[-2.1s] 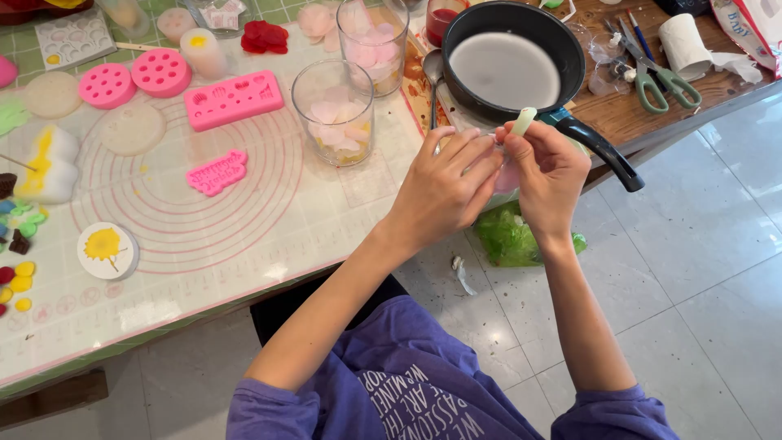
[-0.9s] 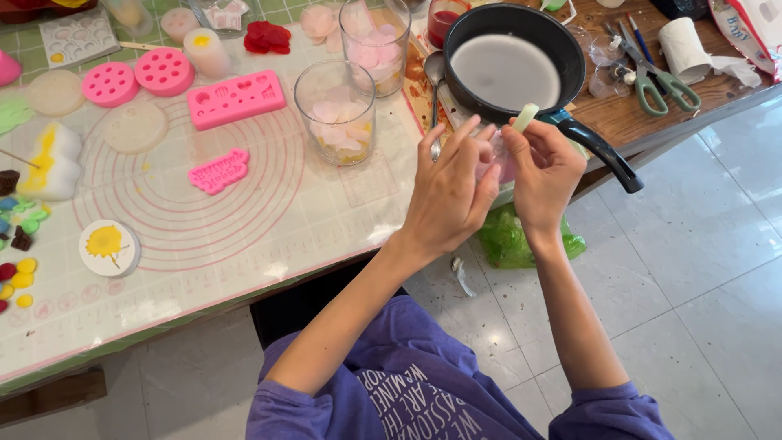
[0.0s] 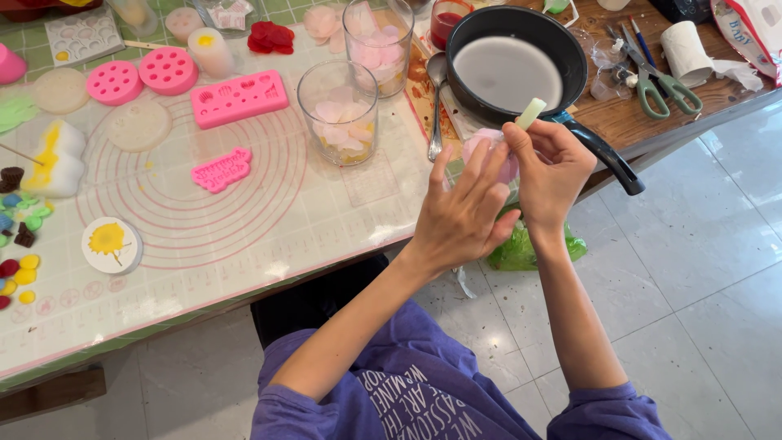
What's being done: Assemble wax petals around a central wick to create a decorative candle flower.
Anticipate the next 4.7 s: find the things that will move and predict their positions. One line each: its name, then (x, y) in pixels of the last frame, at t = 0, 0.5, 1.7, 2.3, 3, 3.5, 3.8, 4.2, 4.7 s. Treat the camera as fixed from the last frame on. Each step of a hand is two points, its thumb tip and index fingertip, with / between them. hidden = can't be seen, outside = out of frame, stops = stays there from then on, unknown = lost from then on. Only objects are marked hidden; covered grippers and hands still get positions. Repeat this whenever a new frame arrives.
pink wax flower with pale green stem: (496, 153) (498, 160) (563, 182) (520, 176) (503, 179) (542, 177) (565, 174) (572, 171) (547, 173)
left hand: (518, 208)/(495, 189) (504, 191)/(488, 170) (517, 236)/(509, 219) (504, 266)/(537, 231) (345, 98)/(346, 102) (501, 231)/(493, 215) (515, 235)/(493, 241) (503, 250)/(490, 238) (464, 161)/(461, 139)
right hand: (510, 128)/(517, 125) (507, 130)/(512, 123) (615, 157)/(585, 150) (547, 147)/(526, 139) (523, 148)/(507, 140) (569, 145)/(554, 140) (601, 140)/(587, 138) (617, 134)/(597, 130) (584, 138)/(569, 127)

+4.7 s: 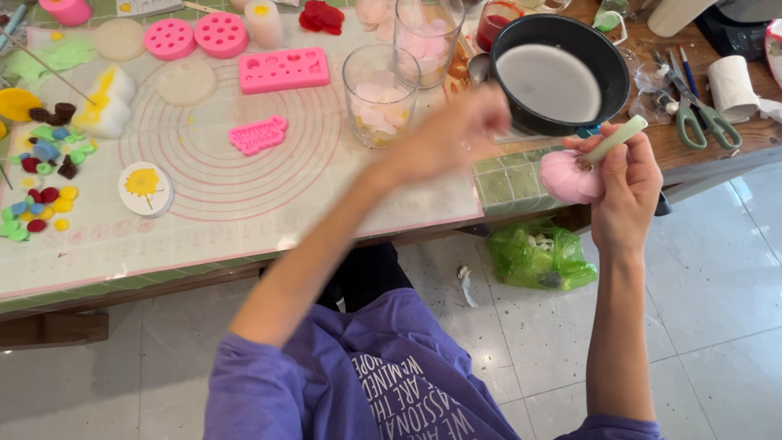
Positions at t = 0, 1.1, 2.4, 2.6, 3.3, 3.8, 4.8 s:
pink wax flower with pale green stem: (574, 174) (556, 177) (548, 188) (551, 187) (564, 176) stops
thin pale pink wax petal: hidden hidden hidden hidden (571, 102) (568, 161) (563, 161)
left hand: (494, 149)/(495, 127) (377, 62)/(385, 53) (536, 69)/(545, 70) (535, 75)/(542, 73) (555, 106)/(561, 93) (539, 176)/(560, 152) (533, 189)/(560, 164)
right hand: (617, 143)/(604, 131) (597, 152)/(583, 140) (581, 163)/(567, 152) (585, 162)/(574, 150) (612, 149)/(599, 136) (602, 146)/(585, 132) (596, 147)/(587, 132)

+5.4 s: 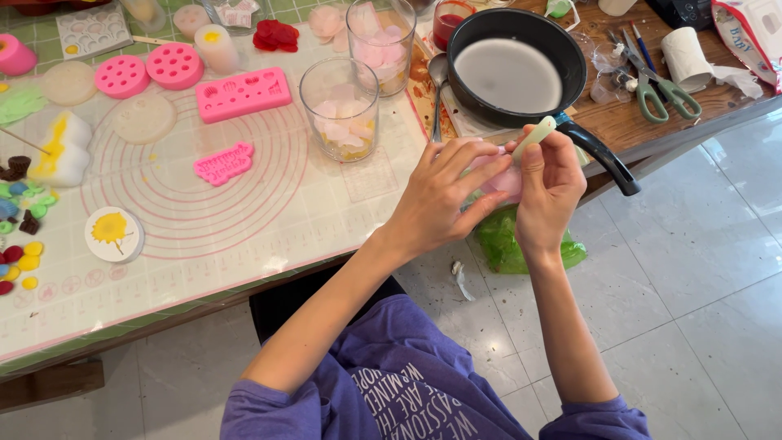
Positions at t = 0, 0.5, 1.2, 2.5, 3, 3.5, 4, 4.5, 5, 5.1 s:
pink wax flower with pale green stem: (507, 178) (504, 175) (501, 175) (496, 175) (497, 173) (503, 172) stops
left hand: (501, 203)/(509, 160) (512, 200)/(507, 155) (496, 177)/(497, 146) (513, 209)/(490, 148) (500, 199)/(486, 153) (513, 210)/(497, 164) (521, 215)/(505, 156) (512, 199)/(491, 151) (490, 185)/(483, 154) (515, 203)/(496, 165)
right hand: (531, 144)/(525, 132) (528, 144)/(527, 131) (518, 149)/(523, 139) (514, 145)/(518, 136) (522, 142)/(520, 132) (526, 139)/(526, 130) (530, 140)/(532, 131) (524, 141)/(529, 130) stops

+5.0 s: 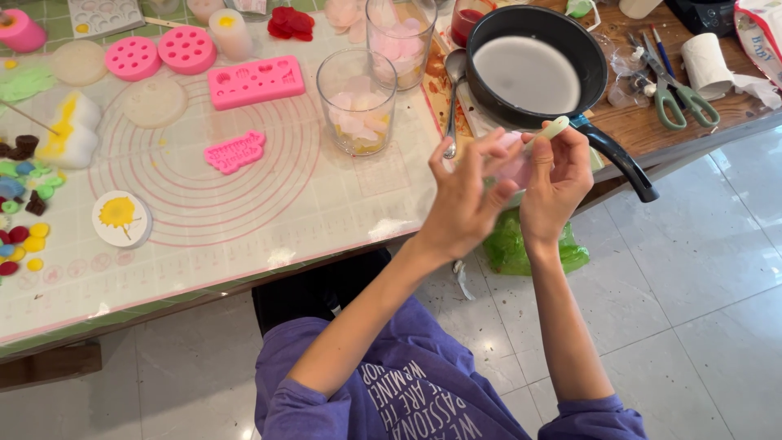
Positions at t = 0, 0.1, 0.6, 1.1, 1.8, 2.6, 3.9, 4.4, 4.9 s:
pink wax flower with pale green stem: (514, 164) (519, 164) (518, 165) (500, 171) (505, 178) (504, 175) (532, 186) (542, 176) (544, 178)
thin pale pink wax petal: hidden hidden hidden hidden hidden (369, 66) (515, 76) (523, 81) (539, 106)
left hand: (510, 182)/(501, 151) (533, 201)/(514, 163) (520, 170)/(508, 136) (364, 86)/(366, 86) (381, 113)/(374, 84) (365, 61)/(375, 52) (502, 63)/(512, 57) (520, 74)/(518, 74) (528, 106)/(525, 105)
right hand: (541, 137)/(547, 126) (544, 135)/(549, 125) (546, 132)/(540, 122) (534, 138)/(516, 129) (533, 144)/(519, 136) (531, 139)/(518, 132) (552, 164)/(545, 155) (575, 149)/(564, 140) (585, 146)/(569, 136)

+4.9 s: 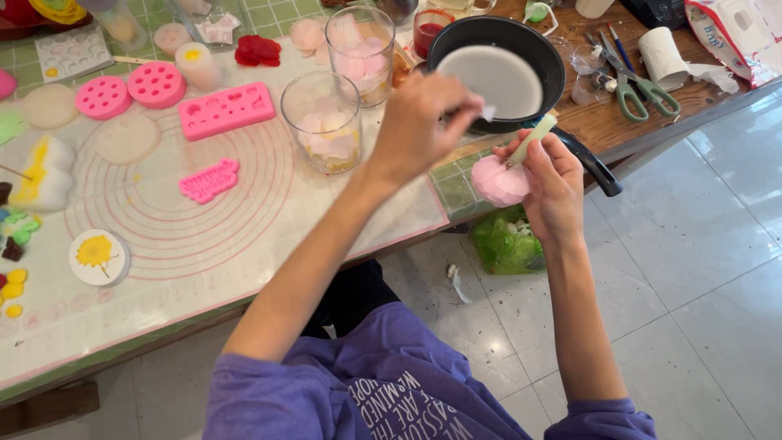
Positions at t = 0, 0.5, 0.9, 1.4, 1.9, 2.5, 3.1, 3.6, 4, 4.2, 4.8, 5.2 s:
pink wax flower with pale green stem: (502, 177) (496, 188) (493, 189) (490, 187) (485, 187) (481, 187) (473, 192) (472, 189) (475, 190) (474, 188) (481, 182) (481, 184)
thin pale pink wax petal: (485, 110) (494, 171) (491, 174) hidden hidden hidden hidden hidden hidden hidden hidden hidden
left hand: (475, 111)/(472, 110) (481, 181)/(483, 171) (466, 192)/(480, 179) (462, 188)/(480, 180) (464, 185)/(471, 178) (452, 180)/(483, 172) (480, 181)/(475, 134) (471, 177)/(476, 136) (479, 175)/(485, 139) (477, 178)/(481, 138) (462, 190)/(467, 163) (457, 196)/(470, 162)
right hand: (535, 144)/(520, 136) (521, 145)/(505, 139) (517, 149)/(502, 142) (517, 147)/(501, 139) (514, 147)/(500, 140) (505, 148)/(495, 140) (492, 156)/(483, 146) (488, 158)/(483, 147) (492, 158)/(489, 147) (494, 159)/(491, 148) (497, 155)/(500, 146) (502, 161)/(505, 153)

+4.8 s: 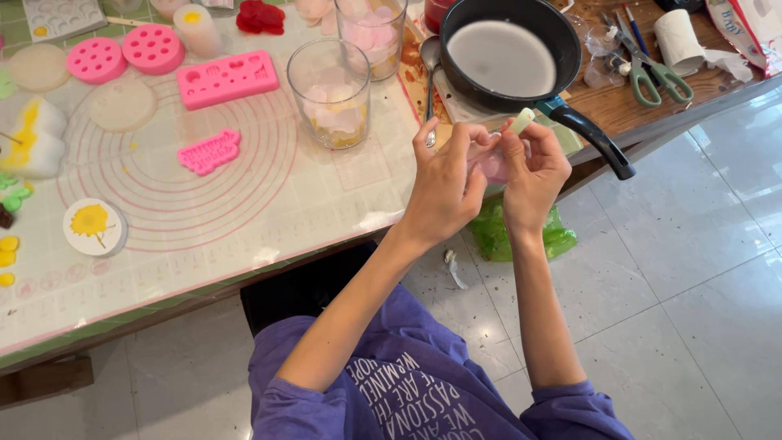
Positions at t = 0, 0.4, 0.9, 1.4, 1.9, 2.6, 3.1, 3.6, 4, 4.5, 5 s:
pink wax flower with pale green stem: (492, 161) (492, 163) (511, 158) (521, 162) (523, 167) (551, 162) (519, 173) (517, 175) (515, 181) (503, 179) (513, 179)
left hand: (475, 168)/(482, 139) (469, 174)/(485, 138) (465, 175)/(477, 145) (495, 160)/(510, 130) (500, 164)/(532, 133) (491, 202)/(506, 171) (535, 177)/(518, 118) (525, 173)/(513, 110) (521, 164)/(513, 102) (329, 100)/(339, 97) (332, 91)/(340, 86)
right hand: (510, 133)/(513, 124) (515, 139)/(518, 132) (543, 141)/(548, 133) (555, 145)/(556, 139) (560, 144)/(555, 131) (590, 139)/(581, 124) (539, 154)/(533, 143) (539, 149)/(527, 138) (543, 145)/(527, 138) (539, 149)/(523, 144) (554, 150)/(533, 138)

